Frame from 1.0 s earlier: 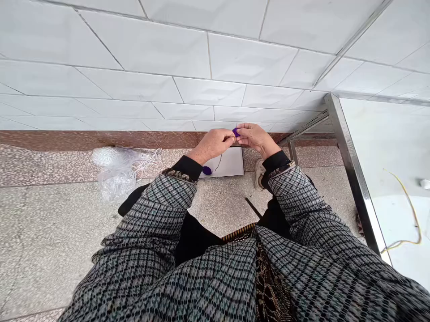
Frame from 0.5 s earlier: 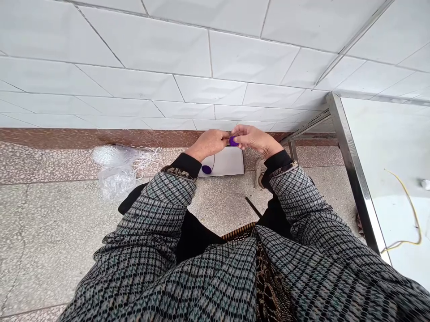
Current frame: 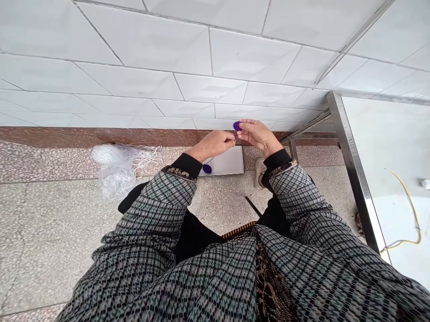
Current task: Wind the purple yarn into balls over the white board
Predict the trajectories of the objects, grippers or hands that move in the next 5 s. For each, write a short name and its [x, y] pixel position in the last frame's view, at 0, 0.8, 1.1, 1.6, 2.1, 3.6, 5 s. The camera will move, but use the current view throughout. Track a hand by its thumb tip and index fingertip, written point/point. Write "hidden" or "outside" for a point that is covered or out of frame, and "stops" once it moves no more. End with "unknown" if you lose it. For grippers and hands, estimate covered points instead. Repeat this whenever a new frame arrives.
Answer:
small purple yarn ball: [237, 126] [236, 127] [234, 144] [235, 129] [234, 143] [233, 136] [232, 130]
right hand: [233, 126]/[238, 123] [231, 127]/[237, 123] [228, 147]/[231, 139] [231, 129]/[235, 126] [233, 148]/[231, 140] [230, 139]/[232, 131] [230, 130]/[231, 126]

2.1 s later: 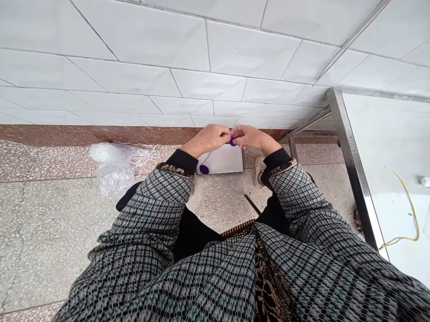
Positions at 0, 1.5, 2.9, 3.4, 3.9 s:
small purple yarn ball: [233, 141] [233, 134] [231, 128] [228, 140] [224, 134]
right hand: [232, 146]/[230, 138] [229, 137]/[232, 129] [229, 128]/[231, 123] [227, 145]/[226, 138] [221, 136]/[222, 127]

